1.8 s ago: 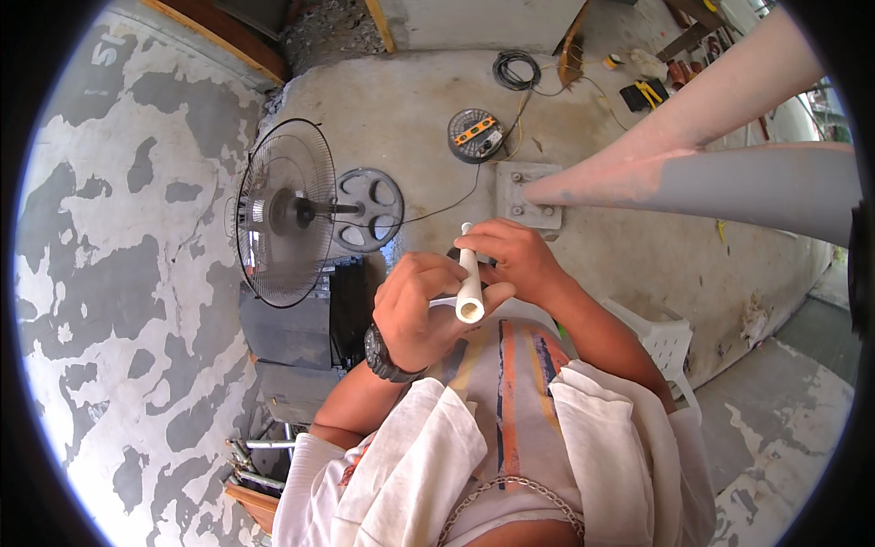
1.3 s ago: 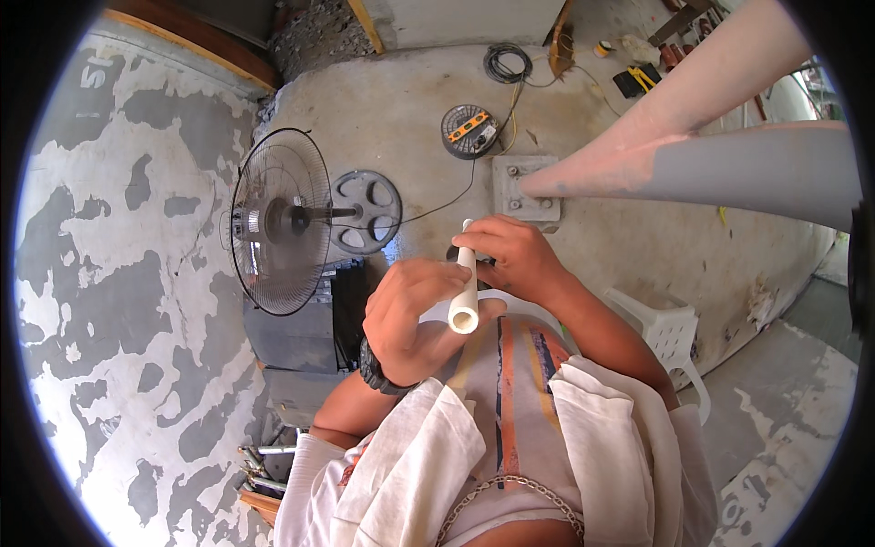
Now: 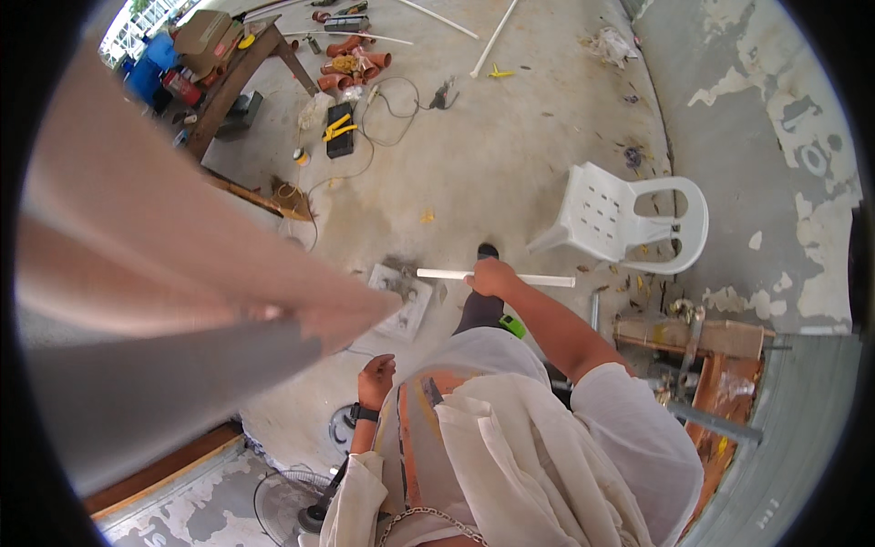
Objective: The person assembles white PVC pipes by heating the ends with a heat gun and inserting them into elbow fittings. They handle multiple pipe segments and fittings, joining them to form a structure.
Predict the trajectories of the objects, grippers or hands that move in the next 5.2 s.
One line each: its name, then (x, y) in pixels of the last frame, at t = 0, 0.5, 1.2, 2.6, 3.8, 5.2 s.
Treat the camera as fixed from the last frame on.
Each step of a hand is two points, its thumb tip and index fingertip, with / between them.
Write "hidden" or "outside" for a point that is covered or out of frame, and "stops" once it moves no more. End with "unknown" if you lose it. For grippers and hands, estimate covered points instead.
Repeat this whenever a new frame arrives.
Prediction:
short white pipe with sealed end: (495, 278) (523, 168) (521, 53) (483, 65) (482, 65) (481, 49)
black and silver pipe welding heater: (442, 94) (442, 94) (442, 94) (432, 88) (456, 98) (472, 107)
long white pipe with elbow fitting: (505, 19) (505, 19) (505, 19) (494, 42) (490, 42) (493, 35)
left hand: (394, 358)/(395, 366) (452, 191)/(443, 206) (464, 45)/(460, 51) (437, 97)/(431, 98) (460, 105)/(453, 107) (469, 114)/(466, 114)
right hand: (466, 281)/(480, 279) (510, 168)/(520, 176) (508, 53)/(515, 58) (486, 71)/(482, 69) (481, 71)/(477, 69) (476, 51)/(470, 51)

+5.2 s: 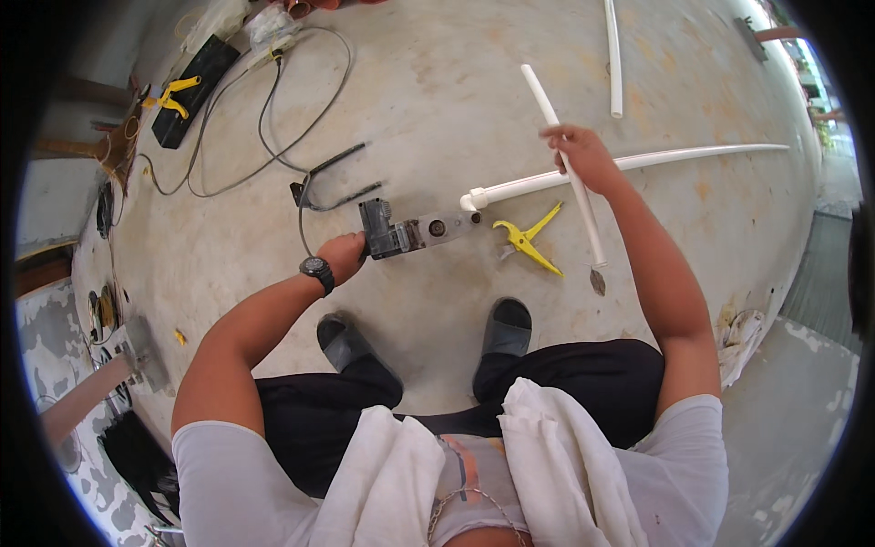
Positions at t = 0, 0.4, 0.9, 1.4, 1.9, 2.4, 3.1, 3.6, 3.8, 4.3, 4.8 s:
short white pipe with sealed end: (567, 153) (533, 160) (529, 161) (536, 158) (524, 120) (527, 96) (494, 104) (491, 111) (492, 115) (463, 110) (475, 120)
black and silver pipe welding heater: (396, 235) (384, 215) (377, 207) (380, 213) (386, 213) (385, 210) (380, 208) stops
long white pipe with elbow fitting: (636, 161) (632, 156) (619, 156) (622, 154) (632, 161) stops
left hand: (362, 252)/(358, 244) (354, 239)/(349, 229) (348, 239)/(345, 225) (350, 238)/(347, 227) (353, 237)/(350, 226) (353, 236)/(350, 226) (349, 235)/(347, 223) stops
right hand: (549, 144)/(541, 128) (524, 183)/(524, 172) (515, 179)/(518, 170) (521, 173)/(517, 163) (545, 124)/(537, 100) (503, 118)/(508, 126) (477, 157)/(490, 150) (476, 168)/(489, 158) (475, 169)/(486, 158) (462, 164)/(482, 152) (464, 164)/(488, 158)

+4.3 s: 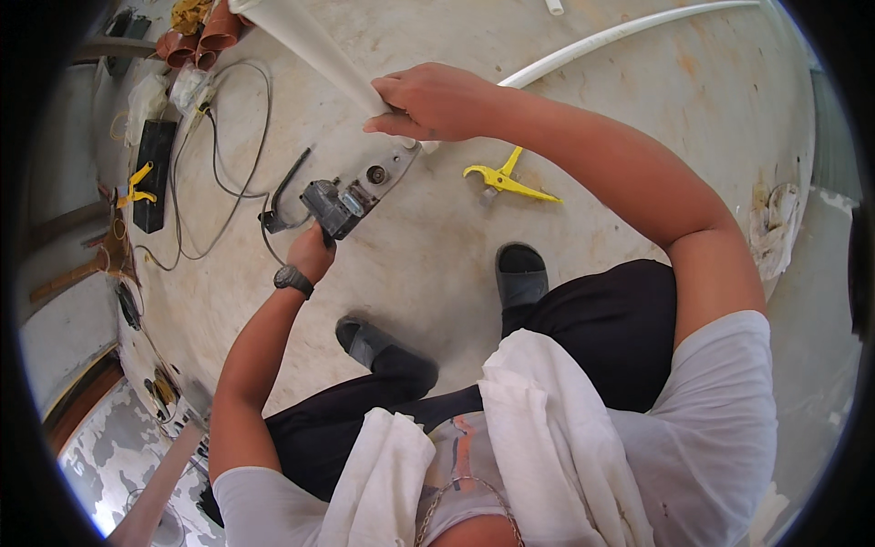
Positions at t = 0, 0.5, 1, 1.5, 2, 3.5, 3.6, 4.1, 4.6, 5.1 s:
short white pipe with sealed end: (349, 79) (366, 82) (378, 78) (388, 75) (380, 74) (358, 82) (358, 84) (378, 87) (390, 89) (395, 72)
right hand: (371, 132)/(395, 108) (373, 131)/(403, 111) (374, 125)/(404, 104) (382, 126)/(405, 108) (376, 127)/(404, 108) (374, 130)/(370, 113) (379, 134)/(378, 117) (381, 135)/(388, 117) (378, 136)/(394, 109) (401, 123)/(380, 111)

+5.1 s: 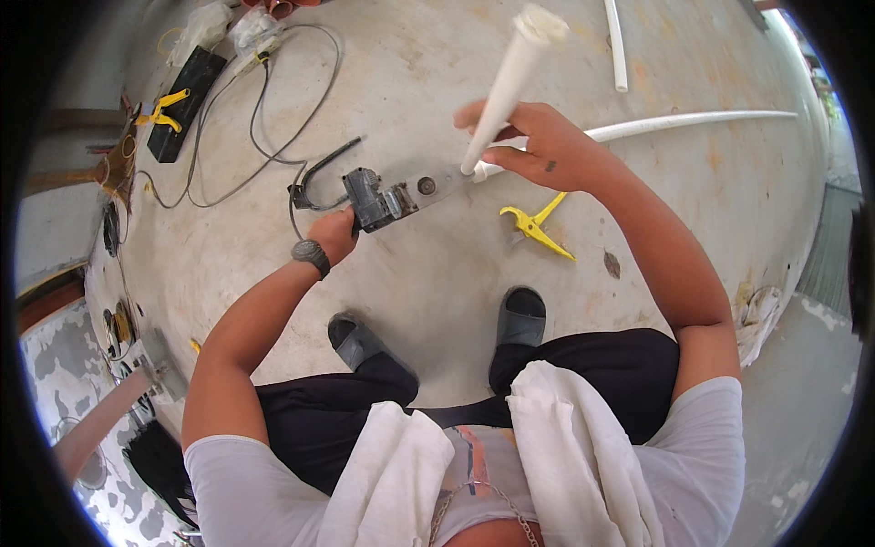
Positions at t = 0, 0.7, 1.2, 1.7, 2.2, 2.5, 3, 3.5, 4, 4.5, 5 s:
short white pipe with sealed end: (499, 104) (507, 114) (502, 102) (497, 106) (501, 112) (505, 105) (502, 111) (500, 111) (508, 115) (526, 87) (573, 107)
right hand: (487, 152)/(471, 133) (477, 155)/(485, 137) (486, 148)/(483, 126) (484, 153)/(489, 139) (472, 155)/(493, 134) (479, 152)/(476, 126) (476, 163)/(481, 144) (464, 165)/(477, 138) (479, 164)/(482, 147) (496, 113)/(514, 105) (571, 97)/(566, 106)

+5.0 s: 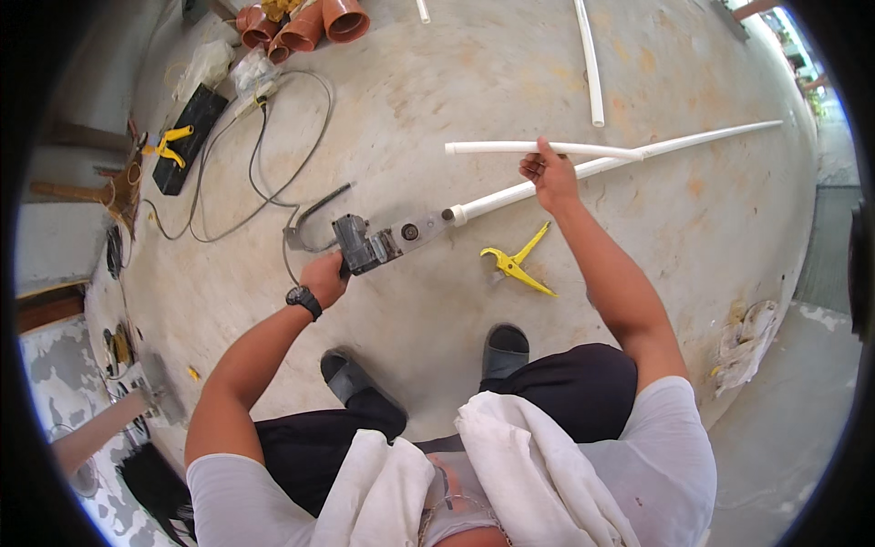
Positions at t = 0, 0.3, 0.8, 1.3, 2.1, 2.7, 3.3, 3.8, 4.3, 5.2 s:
short white pipe with sealed end: (544, 148) (524, 162) (524, 162) (520, 158) (526, 159) (470, 163) (475, 164) (473, 186) (481, 196) (472, 196)
black and silver pipe welding heater: (373, 245) (361, 256) (343, 257) (267, 219) (281, 217) (287, 223) (298, 230) stops
long white pipe with elbow fitting: (626, 156) (626, 156) (626, 156) (626, 156) (626, 156) (626, 156) (626, 156) (626, 156) (618, 157) (583, 188)
left hand: (347, 270)/(342, 262) (342, 278)/(336, 270) (341, 282)/(338, 272) (256, 260)/(249, 249) (270, 252)/(263, 247) (269, 254)/(266, 245) (280, 259)/(270, 246) (413, 272)/(403, 239) (454, 234)/(451, 213) (453, 225)/(455, 210)
right hand: (542, 138)/(537, 147) (516, 152)/(512, 156) (512, 156)/(510, 160) (517, 153)/(513, 160) (501, 165)/(507, 172) (445, 186)/(460, 184) (441, 201)/(455, 192) (437, 216)/(454, 208) (459, 215)/(460, 192) (464, 208)/(462, 191)

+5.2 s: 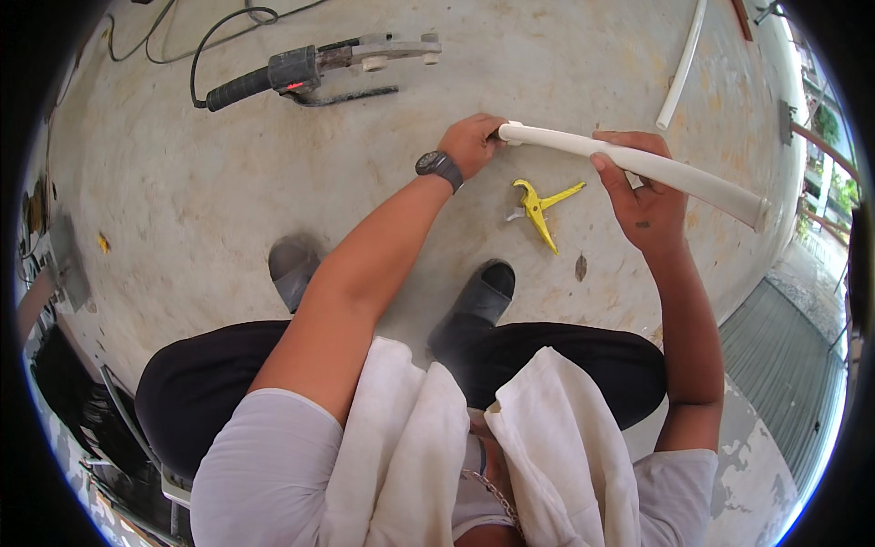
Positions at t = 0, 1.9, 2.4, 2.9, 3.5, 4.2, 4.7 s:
short white pipe with sealed end: (615, 155) (587, 140) (604, 138) (602, 146) (599, 159) (645, 180) (637, 164)
long white pipe with elbow fitting: (637, 179) (658, 172) (662, 170) (660, 169) (746, 239) (708, 201) (682, 178)
left hand: (498, 139)/(510, 124) (481, 137)/(487, 129) (490, 141)/(496, 125) (485, 140)/(499, 120) (658, 198)/(690, 133) (630, 201)/(653, 164) (628, 193)/(644, 167)
right hand: (597, 159)/(606, 141) (569, 161)/(584, 139) (568, 158)/(585, 138) (568, 153)/(584, 153) (558, 180)/(579, 151) (579, 132)/(582, 121) (565, 156)/(566, 133)

